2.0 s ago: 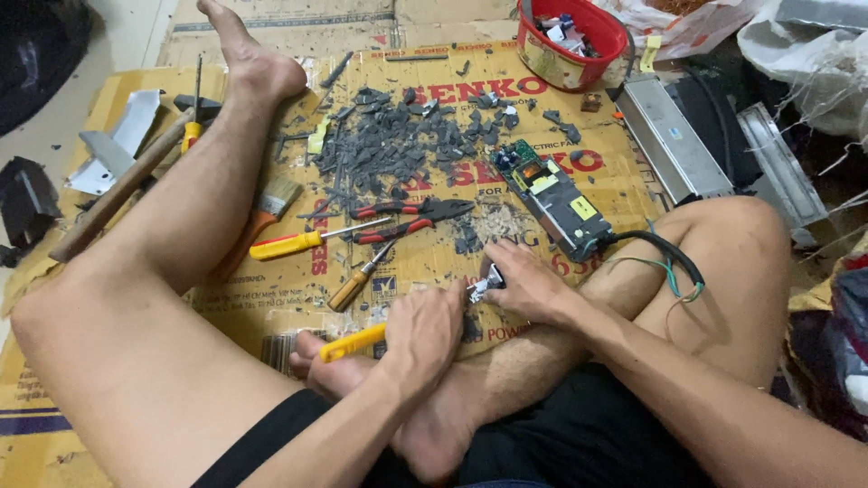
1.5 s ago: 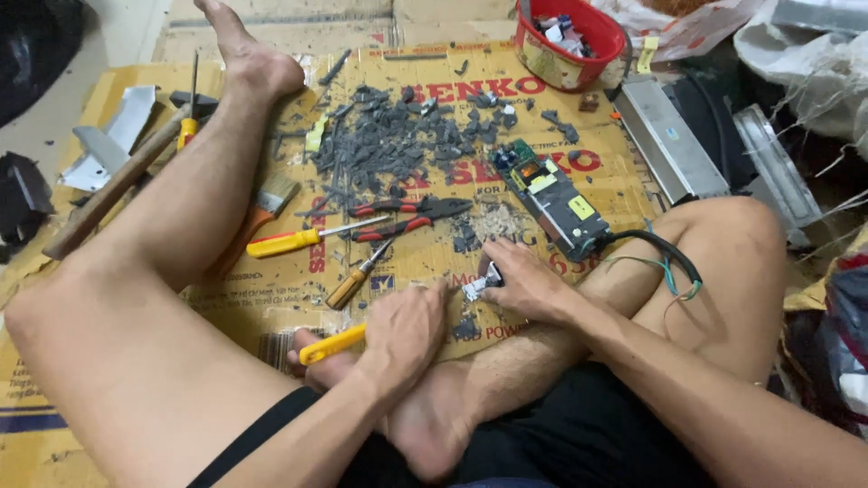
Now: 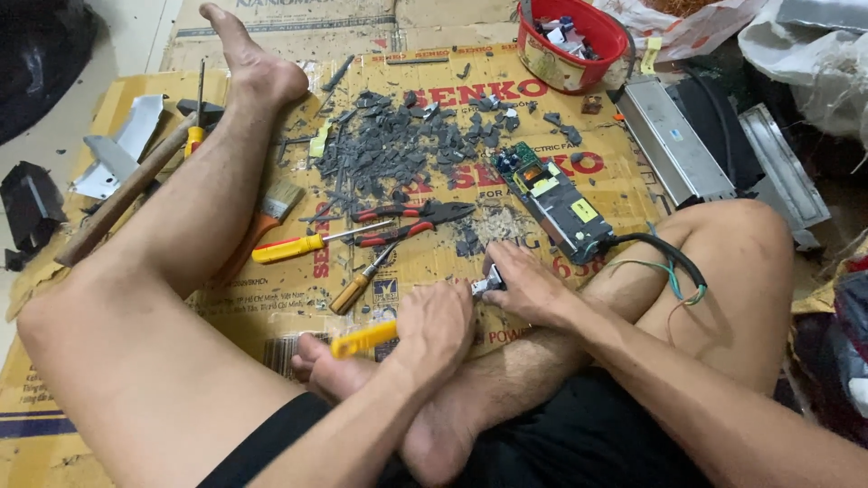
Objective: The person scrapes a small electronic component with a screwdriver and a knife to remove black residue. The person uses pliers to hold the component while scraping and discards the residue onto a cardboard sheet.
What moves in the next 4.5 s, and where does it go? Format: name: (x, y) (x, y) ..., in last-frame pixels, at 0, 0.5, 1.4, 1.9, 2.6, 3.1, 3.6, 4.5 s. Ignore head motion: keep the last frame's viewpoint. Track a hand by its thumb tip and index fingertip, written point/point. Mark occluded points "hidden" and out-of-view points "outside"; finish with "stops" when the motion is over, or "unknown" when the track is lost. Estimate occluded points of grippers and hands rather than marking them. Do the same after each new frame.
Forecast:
yellow-handled knife: (391, 331) (397, 351) (440, 386) (402, 376) (412, 373) (419, 370) stops
left hand: (454, 297)/(454, 306) (461, 296)/(456, 309) (480, 301)/(479, 316) (468, 308)/(466, 323) (477, 303)/(472, 316) (472, 294)/(474, 314) (465, 293)/(459, 301) (467, 277)/(471, 296)
right hand: (488, 300)/(493, 274) (491, 300)/(493, 269) (517, 297)/(504, 273) (493, 301)/(502, 272) (495, 297)/(502, 271) (486, 295)/(499, 270) stops

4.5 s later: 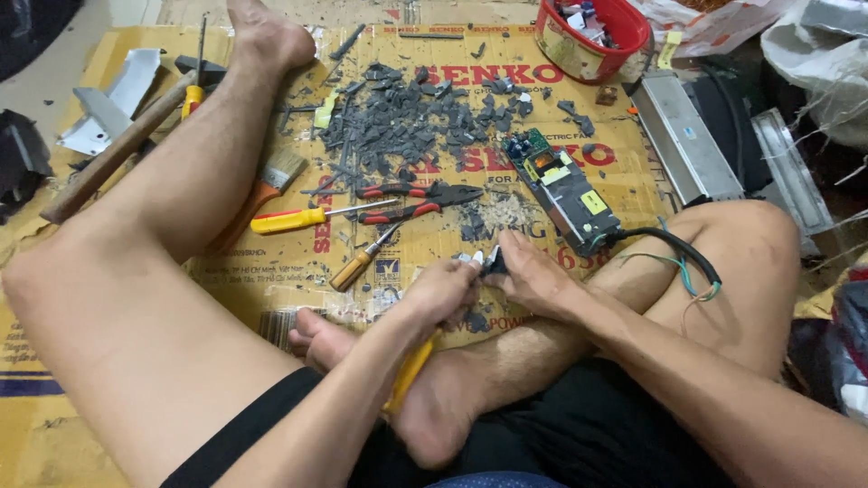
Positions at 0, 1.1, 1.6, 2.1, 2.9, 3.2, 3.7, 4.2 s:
yellow-handled knife: (425, 350) (457, 270) (451, 354) (441, 347) (419, 300) (410, 282) stops
small amber-handled screwdriver: (365, 256) (365, 256) (365, 256) (365, 256) (365, 256) (382, 241) (429, 246) (462, 253)
metal heat sink piece with black residue: (486, 263) (482, 252) (482, 250) (488, 254) (492, 227) (491, 218) (486, 236) (491, 245)
left hand: (475, 264)/(476, 283) (457, 288)/(455, 281) (476, 287)/(473, 300) (467, 270)/(468, 278) (428, 248)/(418, 258) (368, 259)/(364, 250) (430, 248)/(433, 250) (454, 260)/(460, 260)
right hand: (485, 284)/(503, 258) (489, 262)/(486, 242) (489, 257)/(503, 263) (488, 266)/(499, 296) (506, 261)/(515, 237) (496, 236)/(511, 206) (501, 250)/(497, 242) (489, 252)/(495, 248)

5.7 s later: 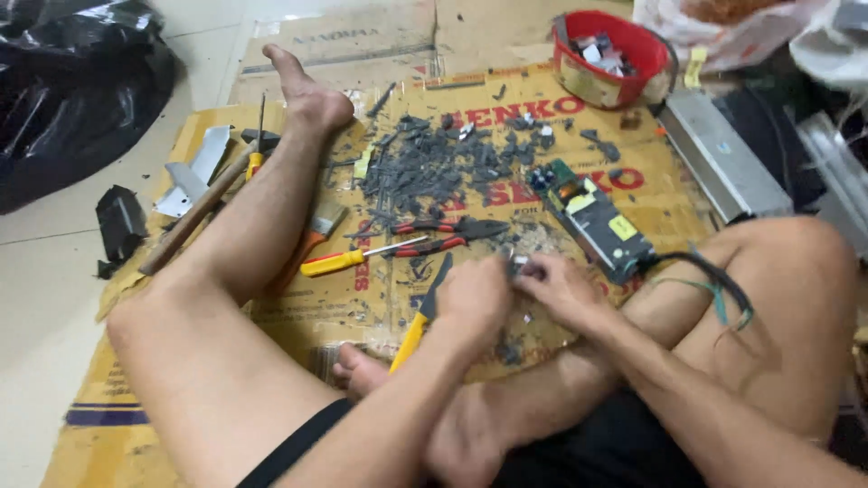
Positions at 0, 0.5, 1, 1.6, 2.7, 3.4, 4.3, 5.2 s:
small amber-handled screwdriver: (511, 260) hidden hidden hidden hidden (446, 295) hidden hidden
metal heat sink piece with black residue: (525, 268) (518, 263) hidden hidden (485, 274) (474, 279) (482, 275) (482, 275)
small gray electronic component: hidden hidden hidden hidden hidden hidden (478, 265) (484, 286)
left hand: (497, 275)/(498, 283) (498, 281)/(489, 294) (517, 260)/(517, 262) (525, 258)/(514, 261) (474, 293)/(480, 295) (450, 305)/(463, 307) (435, 308)/(439, 298) (473, 292)/(482, 293)
right hand: (515, 282)/(519, 280) (504, 283)/(511, 281) (508, 282)/(509, 277) (516, 284)/(521, 283) (493, 274)/(487, 264) (481, 296)/(490, 257) (478, 272)/(486, 264) (490, 286)/(493, 294)

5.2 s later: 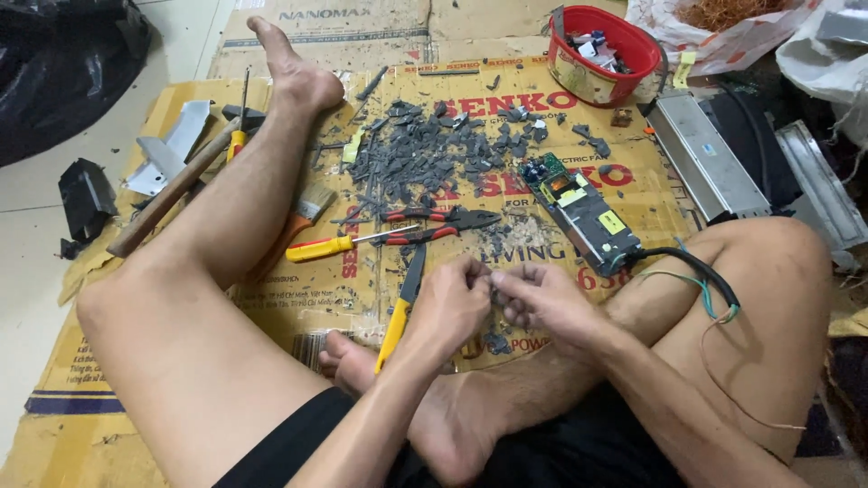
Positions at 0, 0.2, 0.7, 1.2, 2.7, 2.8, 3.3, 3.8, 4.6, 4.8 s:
small gray electronic component: (492, 278) (493, 285) (479, 282) (514, 251) (485, 301) (480, 309) (479, 307) (486, 303) (496, 283) (490, 287)
left hand: (483, 282)/(490, 285) (485, 287)/(493, 289) (468, 285)/(473, 283) (395, 305)/(411, 277) (487, 305)/(472, 321) (478, 313)/(469, 330) (476, 312)/(482, 329) (483, 310)/(485, 331) (490, 288)/(493, 292) (487, 292)/(489, 298)
right hand: (497, 278)/(498, 286) (500, 281)/(494, 292) (489, 288)/(484, 291) (502, 265)/(509, 265) (487, 302)/(484, 301) (481, 310)/(477, 311) (490, 301)/(486, 321) (488, 293)/(498, 321) (502, 277)/(498, 295) (493, 280)/(492, 311)

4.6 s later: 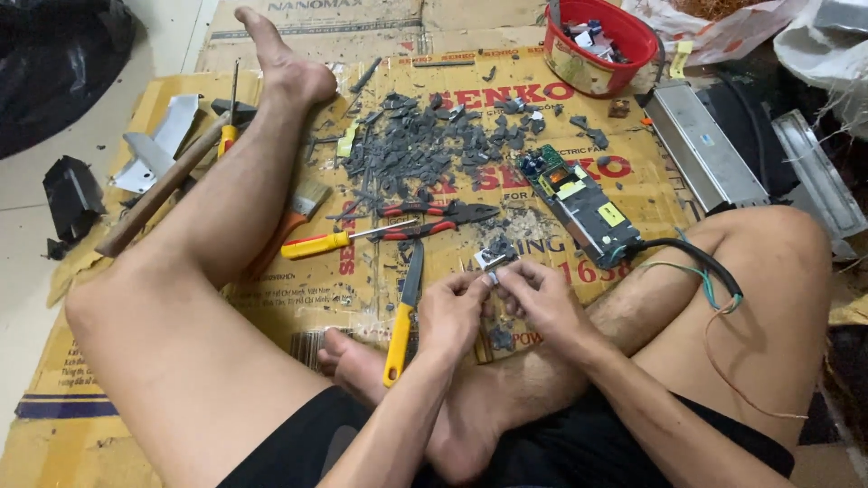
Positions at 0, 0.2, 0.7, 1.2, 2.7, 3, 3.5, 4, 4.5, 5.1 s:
yellow-handled knife: (406, 308) (406, 308) (406, 308) (406, 308) (338, 261) (350, 261) stops
small gray electronic component: (492, 277) (486, 281) (487, 279) (488, 278) (508, 265) (495, 267) (491, 273) (493, 271) (497, 278) (501, 264)
left hand: (486, 282)/(489, 286) (483, 286)/(485, 292) (478, 279)/(485, 286) (475, 288)/(477, 290) (412, 251)/(398, 241) (473, 290)/(467, 290) (487, 283)/(487, 276) (484, 282)/(490, 277) (497, 292)/(496, 275) (475, 287)/(469, 273)
right hand: (498, 271)/(494, 288) (490, 273)/(489, 305) (504, 272)/(493, 296) (497, 275)/(490, 281) (508, 268)/(502, 258) (500, 272)/(500, 261) (495, 272)/(495, 266) (499, 269)/(496, 273) (494, 276)/(495, 281) (509, 262)/(507, 266)

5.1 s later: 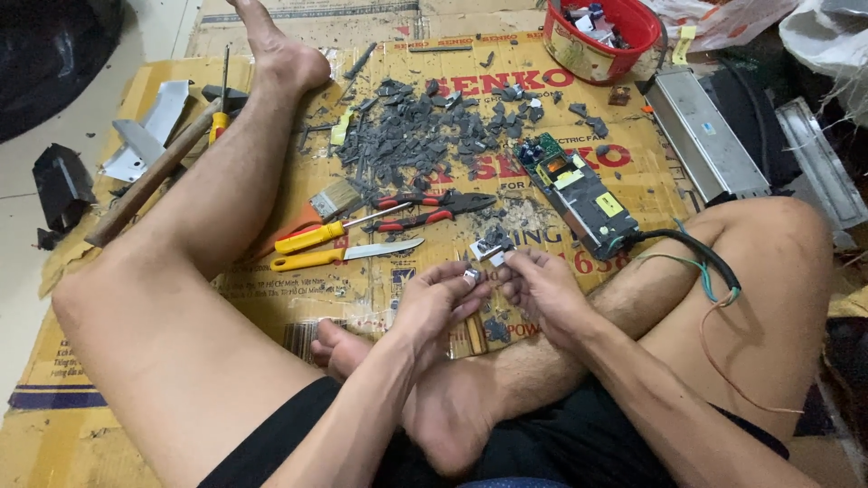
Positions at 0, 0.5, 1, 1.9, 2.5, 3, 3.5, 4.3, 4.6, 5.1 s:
yellow-handled knife: (345, 255) (345, 255) (345, 255) (370, 267) (478, 263) (481, 267) (460, 260) (452, 292) (447, 294) (440, 302)
small gray electronic component: (498, 258) (485, 270) (509, 254) (519, 249) (504, 258) (507, 264) (489, 270) (497, 267) (503, 254) (481, 270)
left hand: (471, 281)/(465, 267) (477, 275)/(475, 269) (414, 266)/(410, 264) (379, 273)/(371, 265) (498, 266)/(507, 249) (499, 277)/(497, 252) (473, 264)/(476, 244) (452, 248)/(474, 258) (470, 262)/(476, 274) (472, 274)/(468, 280)
right hand: (506, 256)/(504, 260) (489, 271)/(486, 272) (498, 259)/(491, 259) (514, 249)/(509, 247) (511, 260)/(502, 249) (512, 263)/(507, 253) (501, 271)/(499, 270) (507, 263)/(497, 251) (503, 253)/(499, 261) (485, 278)/(482, 270)

